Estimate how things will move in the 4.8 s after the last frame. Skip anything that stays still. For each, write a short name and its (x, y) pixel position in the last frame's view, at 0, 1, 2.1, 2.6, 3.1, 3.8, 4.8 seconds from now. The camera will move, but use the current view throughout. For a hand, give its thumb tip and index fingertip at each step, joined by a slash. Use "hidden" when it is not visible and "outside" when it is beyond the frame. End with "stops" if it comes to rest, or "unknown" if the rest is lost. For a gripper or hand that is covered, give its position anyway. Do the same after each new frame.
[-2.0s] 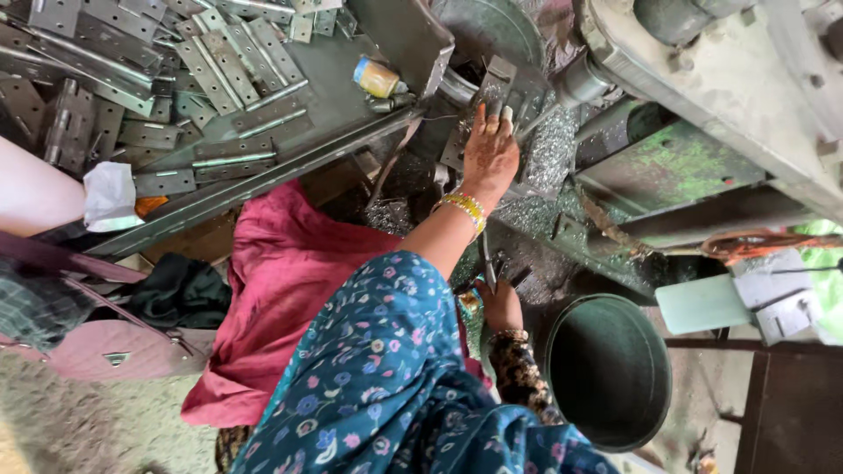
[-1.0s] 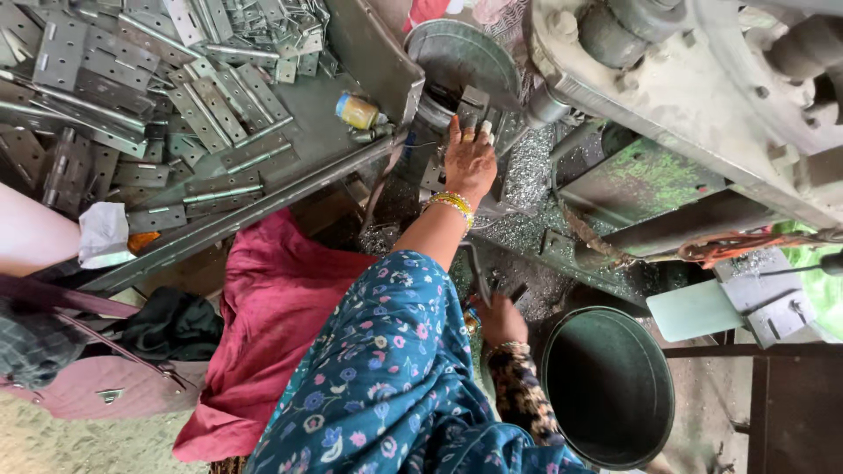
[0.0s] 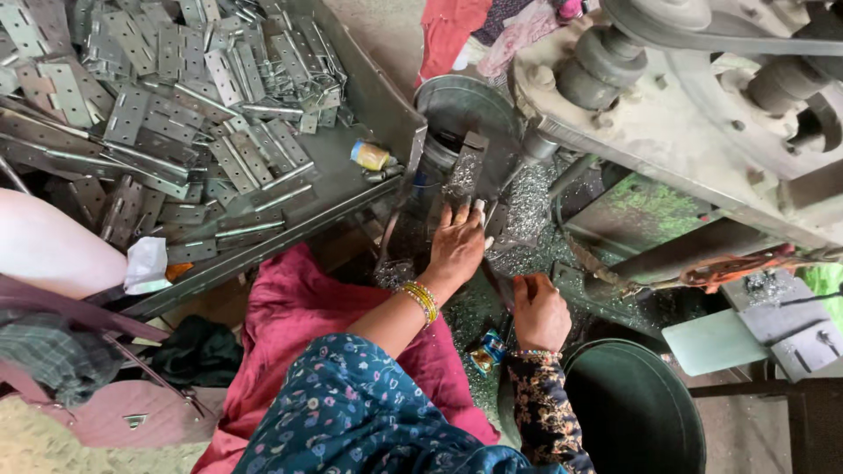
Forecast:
bent metal lever handle: (497, 284) (480, 305) (488, 281) (487, 286) (488, 290) (480, 306) (499, 274)
steel hinge: (464, 201) (472, 191) (470, 193) (475, 187) (475, 176) (474, 176) hidden
left hand: (489, 239)/(479, 219) (488, 222)/(482, 199) (487, 227)/(479, 208) (485, 213)/(482, 196) (484, 204)/(482, 182) (484, 202)/(481, 184) (315, 203)/(285, 173)
right hand: (519, 278)/(525, 285) (476, 330)/(486, 337) (500, 299)/(511, 292) (496, 306)/(509, 296) (490, 317)/(504, 326) (476, 331)/(477, 336) (531, 275)/(534, 284)

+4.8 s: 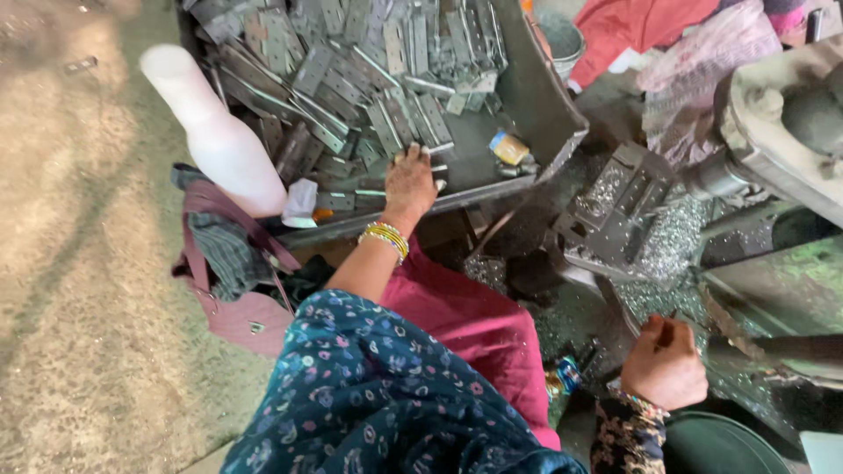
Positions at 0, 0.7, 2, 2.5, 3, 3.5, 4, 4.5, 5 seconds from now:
bent metal lever handle: (616, 305) (617, 305) (625, 302) (626, 298) (626, 299) (635, 293) (632, 297) stops
left hand: (441, 183)/(423, 148) (456, 178)/(444, 154) (458, 176)/(443, 157) (454, 177)/(444, 153) (452, 179)/(443, 154) (456, 176)/(443, 157) stops
right hand: (654, 318)/(654, 328) (658, 321)/(661, 334) (661, 315)/(672, 315) (670, 316)/(672, 320) (670, 320)/(672, 322) (673, 312)/(760, 308) (678, 307)/(674, 309) (684, 307)/(684, 304) (677, 311)/(685, 305)

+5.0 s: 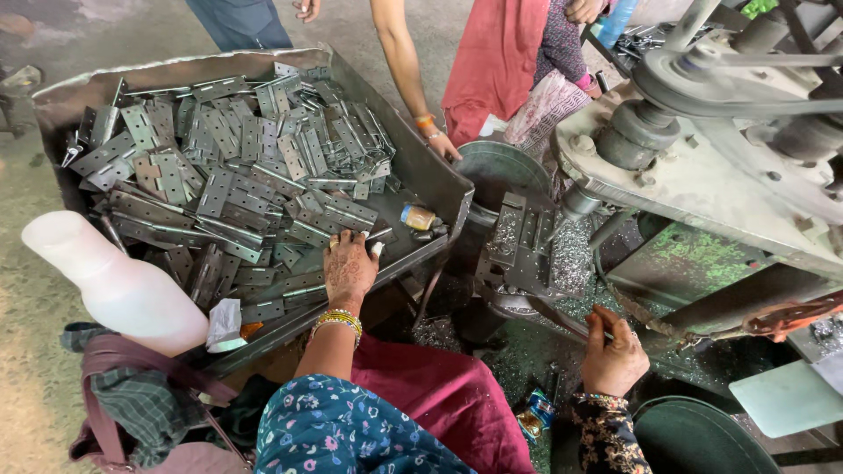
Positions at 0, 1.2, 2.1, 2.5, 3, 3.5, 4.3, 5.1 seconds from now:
bent metal lever handle: (556, 317) (558, 318) (560, 320) (556, 316) (561, 320) (554, 321) (540, 330) (538, 355)
steel hinge: hidden hidden hidden hidden (361, 220) (389, 222) (510, 245) (512, 237)
left hand: (376, 250)/(361, 235) (381, 248)/(365, 239) (353, 238)/(329, 206) (353, 231)/(332, 205) (351, 220)/(351, 211) (391, 228)/(390, 219) (529, 272)/(521, 255) (527, 256)/(522, 242)
right hand: (595, 315)/(599, 308) (605, 317)/(605, 315) (603, 321)/(602, 320) (598, 318)/(598, 314) (598, 321)/(598, 318) (590, 325)/(593, 322) (557, 358)/(570, 356) (545, 389)/(560, 385)

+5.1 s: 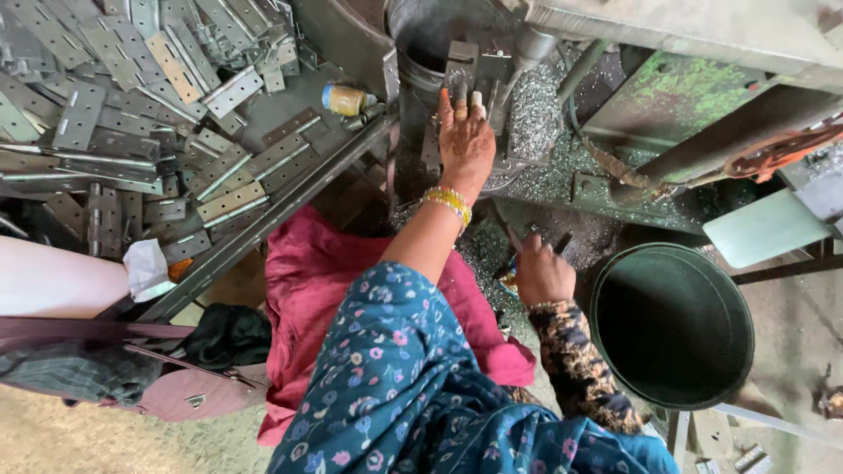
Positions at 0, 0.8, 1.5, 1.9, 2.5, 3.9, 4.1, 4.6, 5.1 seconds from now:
bent metal lever handle: (507, 230) (498, 232) (503, 210) (507, 212) (499, 236) (500, 235) (506, 225) (509, 205) (511, 213)
steel hinge: (466, 103) (470, 81) (476, 115) (468, 112) (465, 109) (466, 82) hidden hidden hidden
steel hinge: (279, 162) (279, 162) (279, 162) (279, 162) (279, 162) (279, 162) (279, 162) (338, 124) (459, 132)
left hand: (486, 124)/(479, 107) (484, 109)/(483, 90) (501, 132)/(492, 130) (487, 154)/(479, 148) (487, 148)/(477, 146) (490, 105)/(482, 96) (439, 141)/(433, 122) (325, 128)/(332, 116) (493, 166)/(481, 146)
right hand: (517, 261)/(531, 256) (510, 270)/(520, 259) (522, 235)/(528, 222) (532, 235)/(537, 231) (501, 267)/(516, 263) (501, 266)/(521, 268) (518, 260)/(537, 253) (524, 228)/(541, 219) (522, 233)/(535, 225)

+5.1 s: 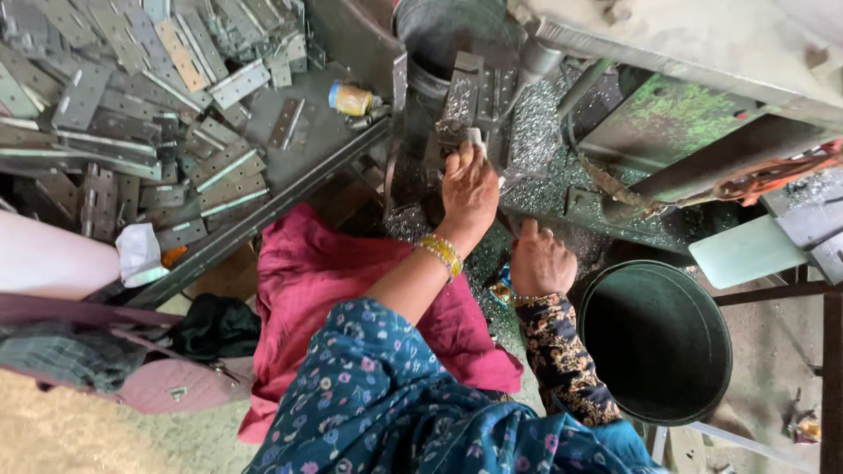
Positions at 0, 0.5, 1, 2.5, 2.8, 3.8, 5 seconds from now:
bent metal lever handle: (507, 221) (493, 246) (495, 243) (500, 214) (512, 224) (500, 237) (506, 228)
steel hinge: (461, 138) (469, 123) (474, 117) (461, 148) (501, 121) (474, 111) hidden
left hand: (492, 174)/(481, 154) (489, 159)/(479, 150) (488, 142)/(483, 130) (472, 188)/(475, 163) (519, 131)/(516, 117) (492, 142)/(483, 131) (378, 135)/(370, 117)
right hand: (516, 241)/(530, 234) (497, 276)/(511, 272) (509, 277)/(521, 271) (526, 238)/(531, 234) (527, 235)/(532, 234) (502, 270)/(521, 269) (519, 256)/(529, 255)

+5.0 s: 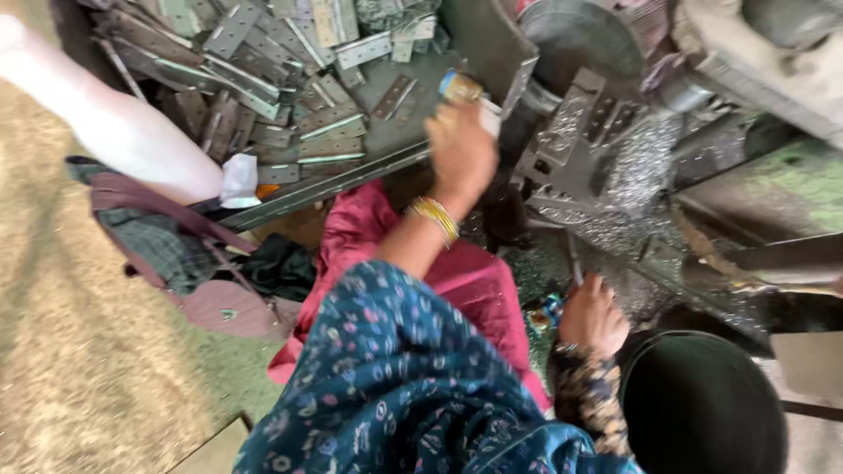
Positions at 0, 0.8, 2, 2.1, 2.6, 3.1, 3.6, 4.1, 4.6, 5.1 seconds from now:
bent metal lever handle: (573, 257) (561, 253) (557, 258) (564, 261) (554, 267) (551, 265) (550, 266) (564, 259) (568, 259) (555, 269)
steel hinge: (399, 99) (524, 144) (578, 121) (579, 116) (580, 108) (575, 109) (579, 101) (608, 143) (566, 156) (572, 130)
left hand: (477, 131)/(475, 112) (520, 149)/(521, 133) (582, 165)/(576, 159) (588, 159)/(580, 154) (588, 149)/(581, 142) (589, 137)/(585, 132) (596, 135)/(585, 128) (603, 167)/(612, 148) (576, 195)/(567, 184) (582, 177)/(573, 162)
right hand: (578, 289)/(588, 291) (568, 285)/(577, 283) (548, 294)/(567, 294) (554, 292)/(573, 289) (553, 290)/(568, 293) (545, 292)/(560, 299) (542, 294)/(558, 297) (570, 286)/(583, 285) (574, 283)/(587, 280) (549, 304)/(565, 305)

